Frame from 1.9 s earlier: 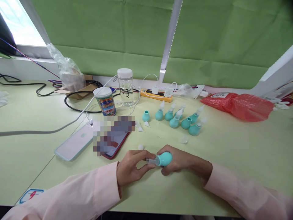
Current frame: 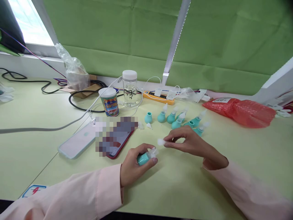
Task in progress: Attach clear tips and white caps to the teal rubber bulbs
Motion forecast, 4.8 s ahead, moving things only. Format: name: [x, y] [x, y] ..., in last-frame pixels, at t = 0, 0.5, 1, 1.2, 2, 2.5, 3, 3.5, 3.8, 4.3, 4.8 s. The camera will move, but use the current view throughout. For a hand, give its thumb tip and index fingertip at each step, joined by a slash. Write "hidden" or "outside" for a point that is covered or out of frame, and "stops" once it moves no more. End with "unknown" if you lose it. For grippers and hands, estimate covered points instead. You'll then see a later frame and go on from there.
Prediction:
teal rubber bulb with clear neck: [144, 159] [145, 159] [144, 160] [144, 159] [145, 163] [166, 126] [170, 126] stops
white pointed cap: [161, 142] [161, 152] [160, 153] [159, 153] [158, 155] [177, 117] [174, 118] stops
clear plastic tip: [141, 126] [141, 126] [141, 126] [141, 126] [141, 126] [141, 126] [141, 126] [144, 129] [145, 130] [153, 151] [154, 160]
left hand: [157, 159]/[155, 151] [158, 162]/[157, 154] [158, 163]/[156, 154] [158, 164]/[157, 152] [156, 165]/[158, 153] [147, 154]/[152, 138] [144, 151]/[153, 146] [148, 151]/[150, 147] [147, 150]/[150, 147] [154, 156]/[155, 150] [156, 165]/[156, 160]
right hand: [165, 145]/[163, 144] [166, 153]/[162, 152] [166, 158]/[161, 152] [165, 158]/[162, 155] [164, 160]/[163, 157] [179, 116]/[179, 117] [170, 115]/[170, 111] [142, 133]/[138, 124] [147, 133]/[145, 133] [158, 145]/[155, 142] [164, 142]/[162, 146]

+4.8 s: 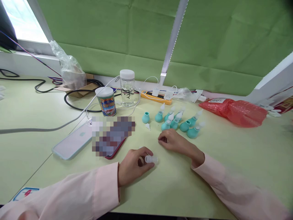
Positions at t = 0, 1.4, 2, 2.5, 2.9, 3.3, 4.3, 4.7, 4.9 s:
teal rubber bulb: [146, 118] [146, 118] [146, 118] [146, 118] [146, 117] [162, 140] [164, 157] stops
clear plastic tip: [151, 159] [148, 151] [147, 159] [146, 152] [146, 148] [145, 149] [150, 154] [149, 156] [150, 158]
left hand: [153, 165]/[153, 159] [151, 156]/[150, 149] [152, 163]/[150, 158] [148, 155]/[149, 149] [148, 151]/[150, 143] [148, 153]/[144, 146] [153, 156]/[152, 154] [153, 159]/[153, 154] [153, 162]/[155, 156]
right hand: [161, 141]/[159, 146] [152, 147]/[150, 148] [149, 159]/[151, 158] [147, 128]/[147, 109] [145, 119]/[145, 113] [160, 146]/[157, 135] [162, 154]/[157, 153] [158, 161]/[157, 157] [159, 167]/[157, 162]

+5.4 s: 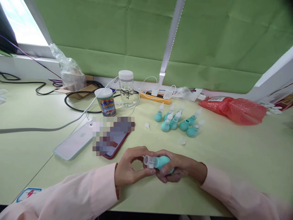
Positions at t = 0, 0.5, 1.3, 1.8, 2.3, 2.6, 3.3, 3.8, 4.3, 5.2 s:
teal rubber bulb: [163, 163] [135, 161] [138, 159] [136, 171] [139, 176] [141, 174] [186, 127] [184, 131] [186, 137] [187, 134]
clear plastic tip: [150, 162] [133, 144] [147, 153] [146, 157] [151, 163] [151, 163] [195, 121] [190, 124] [191, 130] [191, 131]
white pointed cap: [143, 148] [143, 148] [152, 148] [153, 150] [157, 158] [157, 160] [201, 116] [194, 121] [195, 127] [194, 128]
left hand: [155, 173]/[158, 157] [136, 141]/[137, 143] [151, 157]/[150, 160] [152, 158]/[151, 165] [157, 165]/[150, 174] [157, 167]/[152, 176] [153, 160]/[159, 155] [162, 148]/[161, 133] [163, 139]/[160, 127] [164, 136]/[161, 126]
right hand: [160, 173]/[150, 168] [145, 153]/[141, 142] [155, 153]/[152, 152] [156, 155]/[151, 153] [159, 164]/[158, 165] [159, 165]/[162, 167] [206, 114]/[221, 124] [194, 119]/[207, 122] [194, 123]/[205, 128] [194, 124]/[198, 123]

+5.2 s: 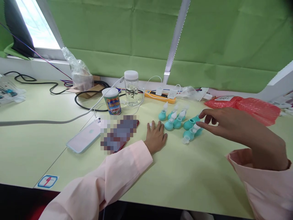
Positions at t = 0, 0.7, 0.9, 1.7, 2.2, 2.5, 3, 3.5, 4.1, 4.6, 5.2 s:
teal rubber bulb: [189, 135] [189, 135] [189, 135] [192, 140] [221, 153] [230, 158] [221, 149] [215, 143] stops
clear plastic tip: [194, 130] hidden hidden [198, 146] [230, 161] [223, 156] [213, 149] [205, 144] stops
white pointed cap: [197, 126] [197, 126] [197, 126] [201, 149] [234, 166] [240, 169] [215, 154] [199, 145] stops
clear plastic tip: [186, 141] [186, 139] [182, 138] [168, 137] [164, 139] [164, 141] [162, 148] [165, 142] stops
left hand: [167, 134]/[164, 125] [157, 148]/[160, 143] [160, 145]/[163, 142] [159, 145]/[160, 145] [161, 142]/[162, 142] [161, 141]/[162, 142] [158, 138]/[159, 138] [160, 143]/[162, 143] [162, 143]/[164, 143] [162, 146]/[167, 144] [159, 149]/[170, 141]
right hand: [198, 123]/[202, 122] [184, 140]/[185, 135] [180, 143]/[177, 143] [166, 138]/[170, 137] [166, 139]/[164, 134] [165, 141]/[162, 136] [162, 149]/[159, 151] [167, 144]/[165, 139] [166, 146]/[164, 140] [166, 145]/[165, 141] [167, 143]/[167, 140]

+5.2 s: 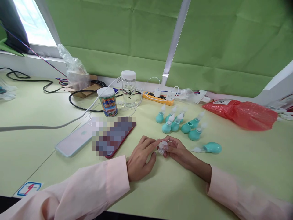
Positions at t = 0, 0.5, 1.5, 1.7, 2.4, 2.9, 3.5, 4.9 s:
teal rubber bulb: [186, 128] [186, 128] [186, 128] [186, 128] [186, 128] [186, 128] [186, 128] [194, 114]
clear plastic tip: [162, 147] [164, 145] [162, 150] [159, 152] [156, 148] [147, 138] [150, 142] [153, 141]
left hand: [155, 154]/[166, 145] [157, 155]/[167, 140] [162, 155]/[163, 144] [162, 158]/[164, 148] [152, 150]/[160, 144] [151, 140]/[151, 134] [155, 145]/[153, 139] [157, 144]/[154, 146]
right hand: [163, 147]/[164, 144] [165, 145]/[166, 142] [163, 149]/[162, 145] [160, 150]/[165, 150] [164, 153]/[163, 151] [147, 162]/[148, 148] [159, 147]/[154, 142] [196, 116]/[199, 117]

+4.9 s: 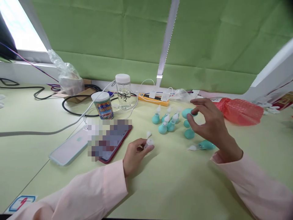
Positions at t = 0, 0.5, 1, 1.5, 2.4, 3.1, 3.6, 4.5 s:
teal rubber bulb: [188, 114] [157, 151] [158, 153] [157, 157] [158, 156] [164, 151] stops
clear plastic tip: [150, 143] [147, 151] [145, 155] [146, 155] [146, 154] [155, 145] [153, 146] [154, 148]
white pointed cap: [149, 134] [149, 134] [149, 134] [149, 134] hidden [149, 139] [147, 140] [149, 144]
left hand: [154, 146]/[152, 148] [147, 142]/[143, 157] [146, 143]/[142, 160] [145, 146]/[140, 158] [142, 137]/[148, 143] [150, 140]/[150, 137] [149, 139]/[149, 139] [151, 141]/[152, 145]
right hand: [189, 116]/[192, 117] [152, 154]/[153, 148] [151, 156]/[154, 150] [153, 158]/[152, 153] [148, 163]/[152, 156] [157, 152]/[158, 152] [154, 154]/[155, 153] [153, 156]/[156, 157]

